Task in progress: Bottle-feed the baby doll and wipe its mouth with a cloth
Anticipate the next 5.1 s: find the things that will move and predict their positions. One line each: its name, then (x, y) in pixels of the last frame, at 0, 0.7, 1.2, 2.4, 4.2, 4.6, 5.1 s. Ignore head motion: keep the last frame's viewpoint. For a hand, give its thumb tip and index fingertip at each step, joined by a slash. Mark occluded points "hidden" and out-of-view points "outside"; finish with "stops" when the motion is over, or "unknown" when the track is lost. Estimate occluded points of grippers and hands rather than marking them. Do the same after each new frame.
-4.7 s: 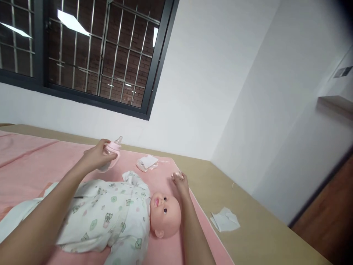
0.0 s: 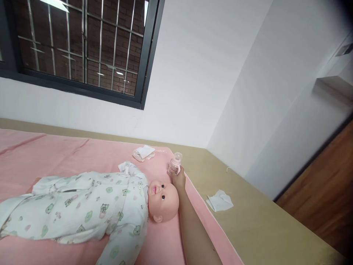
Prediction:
left hand: outside/(172, 257) (169, 205)/(177, 203) (170, 202)/(179, 203) (167, 257)/(177, 249) outside/(171, 256) (169, 203)/(174, 206) (167, 208)/(174, 209)
right hand: (172, 170)/(178, 165) (171, 170)/(175, 167) (171, 170)/(177, 166) (184, 173)/(183, 168) (181, 178)/(176, 175) stops

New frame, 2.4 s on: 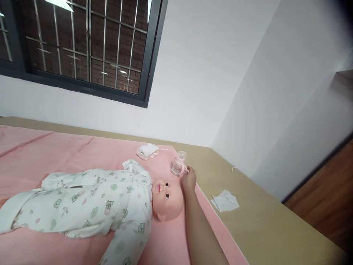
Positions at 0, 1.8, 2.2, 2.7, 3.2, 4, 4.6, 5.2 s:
baby bottle with pink handles: (178, 166) (178, 166) (178, 166) (178, 166) (178, 166) (177, 157) (132, 160) (128, 163)
clear plastic bottle cap: (182, 155) (182, 155) (182, 155) (182, 155) (182, 155) (188, 152) (151, 149) (141, 156)
left hand: (172, 255)/(181, 248) (168, 264)/(175, 255) (173, 202)/(178, 205) (171, 206)/(178, 208) (173, 221)/(183, 209) unknown
right hand: (188, 172)/(187, 167) (185, 177)/(180, 174) (185, 176)/(180, 174) (185, 177)/(180, 174) (188, 170)/(189, 166) (185, 152)/(191, 149) (141, 153)/(150, 138) (127, 165)/(136, 147)

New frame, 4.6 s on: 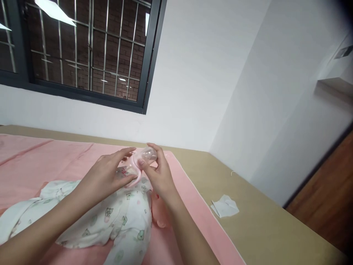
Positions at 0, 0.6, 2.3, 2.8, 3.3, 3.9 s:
baby bottle with pink handles: (131, 166) (127, 169) hidden hidden (93, 161) hidden
clear plastic bottle cap: (149, 155) (140, 162) (177, 176) (177, 177) (177, 177) hidden
left hand: (133, 171)/(135, 151) (121, 175)/(129, 168) unknown
right hand: (140, 159)/(148, 144) (126, 171)/(135, 154) (177, 170)/(182, 168) (178, 170)/(182, 169) (178, 170)/(182, 170) (176, 169)/(172, 173)

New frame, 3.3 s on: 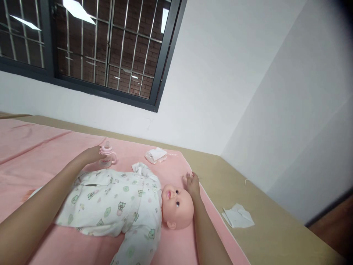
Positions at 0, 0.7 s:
left hand: (109, 157)/(106, 157) (136, 155)/(131, 157)
right hand: (188, 173)/(192, 172) (187, 172)/(182, 175)

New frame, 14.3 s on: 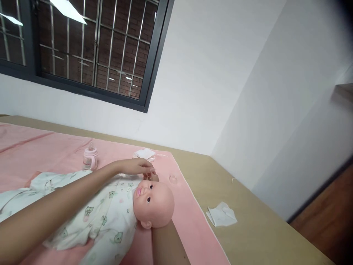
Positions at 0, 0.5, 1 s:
left hand: (157, 172)/(155, 180) (171, 180)/(166, 196) (171, 178)/(166, 200)

